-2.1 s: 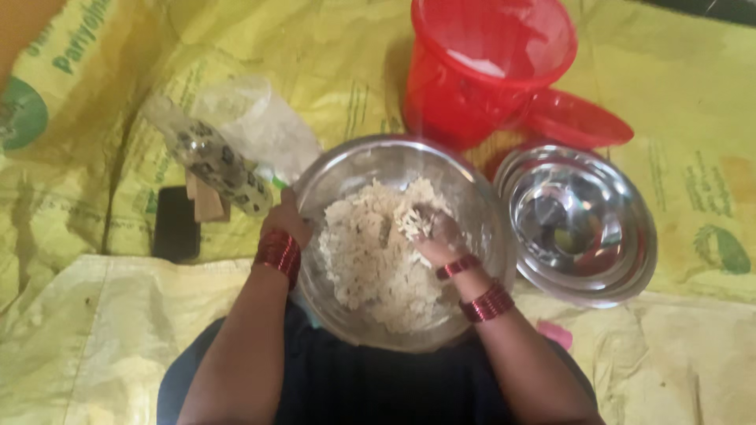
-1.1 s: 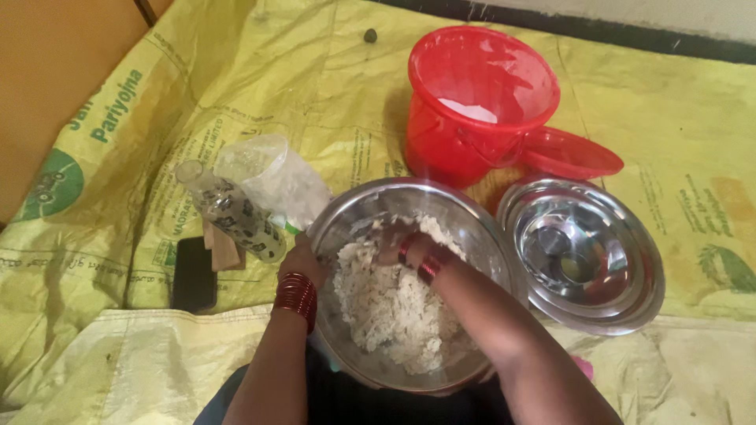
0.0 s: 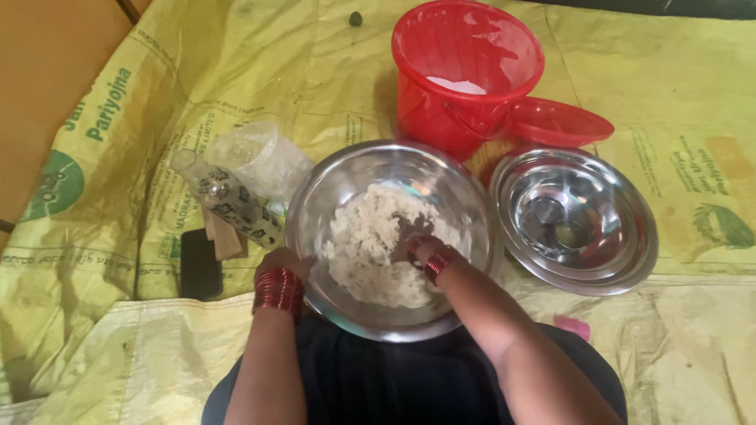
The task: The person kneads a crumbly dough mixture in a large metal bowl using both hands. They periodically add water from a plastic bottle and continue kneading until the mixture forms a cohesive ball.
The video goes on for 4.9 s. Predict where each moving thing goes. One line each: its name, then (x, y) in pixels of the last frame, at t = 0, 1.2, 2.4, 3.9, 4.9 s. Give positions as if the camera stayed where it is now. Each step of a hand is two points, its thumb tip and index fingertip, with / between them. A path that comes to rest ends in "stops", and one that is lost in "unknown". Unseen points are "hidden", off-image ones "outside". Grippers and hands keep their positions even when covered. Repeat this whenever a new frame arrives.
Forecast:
crumbly dough: (384, 246) (391, 260) (381, 252) (379, 253) (392, 248)
left hand: (315, 258)/(293, 261) (311, 239)/(289, 220) (306, 228)/(288, 225) stops
right hand: (390, 262)/(397, 221) (401, 263)/(381, 220) (358, 292)/(375, 239) (405, 232)/(394, 209) (355, 282)/(325, 245)

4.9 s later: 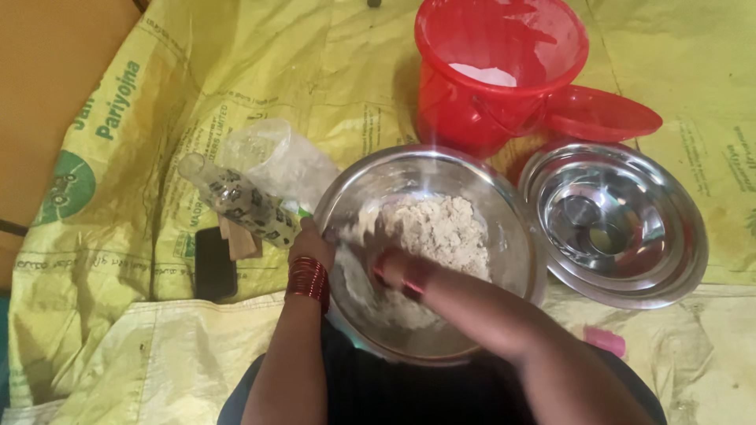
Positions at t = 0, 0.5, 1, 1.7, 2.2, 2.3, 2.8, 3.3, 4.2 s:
clear floral-print plastic bottle: (244, 203) (244, 203) (244, 203) (239, 194) (240, 203) (239, 200) (308, 216) (328, 219) (319, 214)
left hand: (333, 231)/(312, 228) (334, 235)/(313, 216) (332, 229)/(313, 213) (286, 198)/(216, 210) (278, 198)/(226, 194) (277, 199)/(222, 190) (351, 229)/(327, 182) (353, 236)/(356, 190) (343, 211)/(367, 189)
right hand: (381, 286)/(349, 247) (399, 316)/(363, 262) (392, 229)/(385, 205) (426, 236)/(431, 208) (467, 233)/(469, 231) (463, 224)/(461, 211) (458, 208)/(444, 211) (454, 204)/(448, 207) (462, 191)/(429, 199)

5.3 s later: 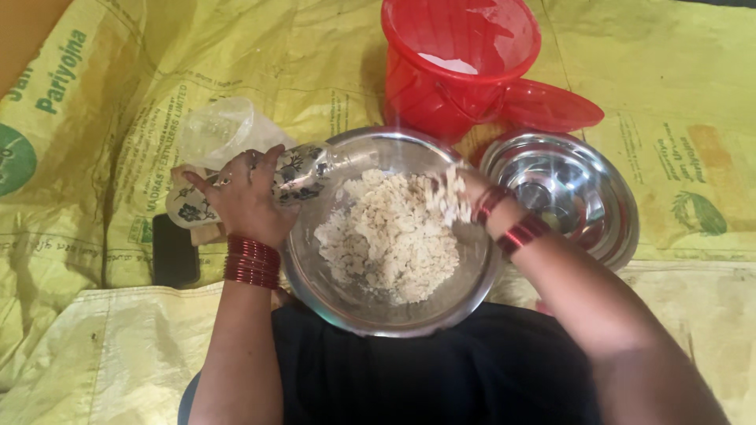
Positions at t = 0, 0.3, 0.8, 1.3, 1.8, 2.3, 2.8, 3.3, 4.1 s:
clear floral-print plastic bottle: (262, 182) (264, 183) (261, 186) (275, 189) (281, 190) (276, 190) (233, 167) (207, 180) (198, 184)
left hand: (298, 204)/(280, 150) (292, 204)/(281, 151) (278, 205)/(284, 156) (293, 194)/(315, 162) (307, 194)/(335, 171) (302, 193)/(327, 168) (263, 190)/(214, 152) (249, 190)/(191, 176) (238, 186)/(165, 176)
right hand: (439, 171)/(435, 180) (401, 230)/(394, 237) (386, 158)/(383, 168) (443, 183)/(430, 183) (416, 197)/(399, 199) (420, 194)/(409, 196) (392, 159)/(384, 167) (432, 213)/(425, 223) (408, 175)/(412, 181)

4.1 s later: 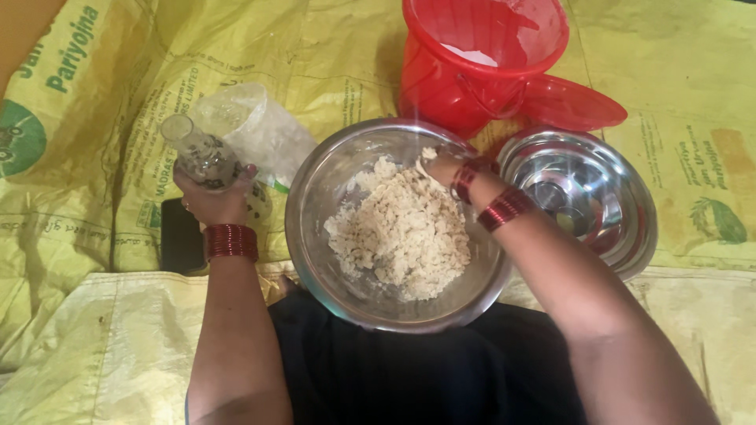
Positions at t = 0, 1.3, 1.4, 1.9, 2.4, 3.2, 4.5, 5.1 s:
clear floral-print plastic bottle: (213, 165) (227, 162) (221, 165) (229, 163) (216, 170) stops
left hand: (254, 168)/(181, 156) (257, 181)/(169, 161) (257, 174)/(169, 153) (259, 176)/(194, 146) (270, 196)/(199, 197) (306, 208)/(284, 195) (317, 210)/(296, 193) (314, 200)/(296, 191)
right hand: (425, 164)/(428, 171) (418, 193)/(418, 185) (422, 196)/(415, 186) (418, 200)/(419, 201) (430, 193)/(440, 186) (368, 242)/(389, 196) (381, 241)/(380, 209) (332, 256)/(322, 204)

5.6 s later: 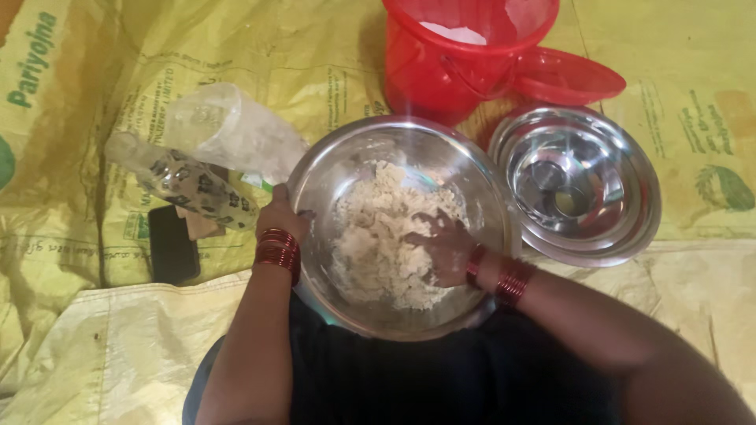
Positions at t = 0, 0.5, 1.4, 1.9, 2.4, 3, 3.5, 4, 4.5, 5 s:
crumbly dough: (393, 236) (391, 237) (391, 242) (395, 233) (408, 233) (404, 245) (403, 240) (397, 235) (399, 227) (389, 223)
right hand: (429, 278)/(407, 238) (411, 287)/(381, 247) (409, 241)/(399, 218) (357, 219)/(356, 187) (398, 296)/(381, 275) (357, 205)/(358, 195) (431, 243)/(441, 205) (370, 284)/(369, 239) (367, 241)/(357, 226) (395, 204)/(395, 190)

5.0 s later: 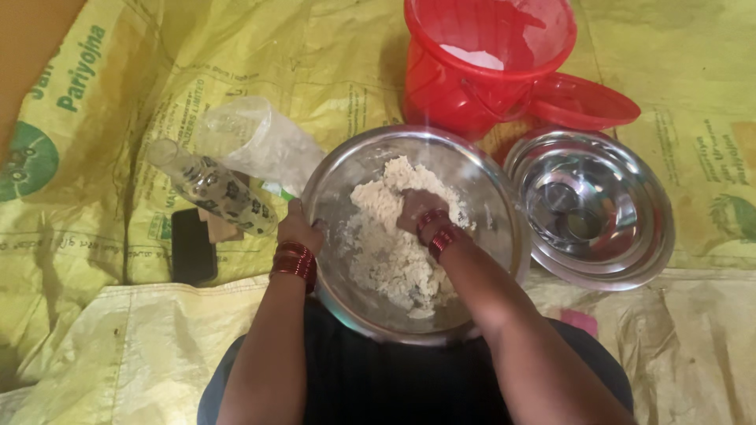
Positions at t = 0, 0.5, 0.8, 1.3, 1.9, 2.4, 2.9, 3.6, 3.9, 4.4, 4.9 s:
crumbly dough: (399, 236) (403, 239) (401, 234) (404, 247) (415, 245) (416, 241) (404, 231) (421, 231) (412, 236) (404, 240) (398, 237)
right hand: (406, 218)/(406, 204) (424, 206)/(417, 195) (434, 191)/(430, 187) (356, 214)/(366, 179) (455, 300)/(416, 284) (396, 276)/(371, 260) (364, 209)/(363, 200) (380, 259)/(365, 245) (370, 220)/(360, 203) (438, 255)/(439, 213) (406, 253)/(407, 222)

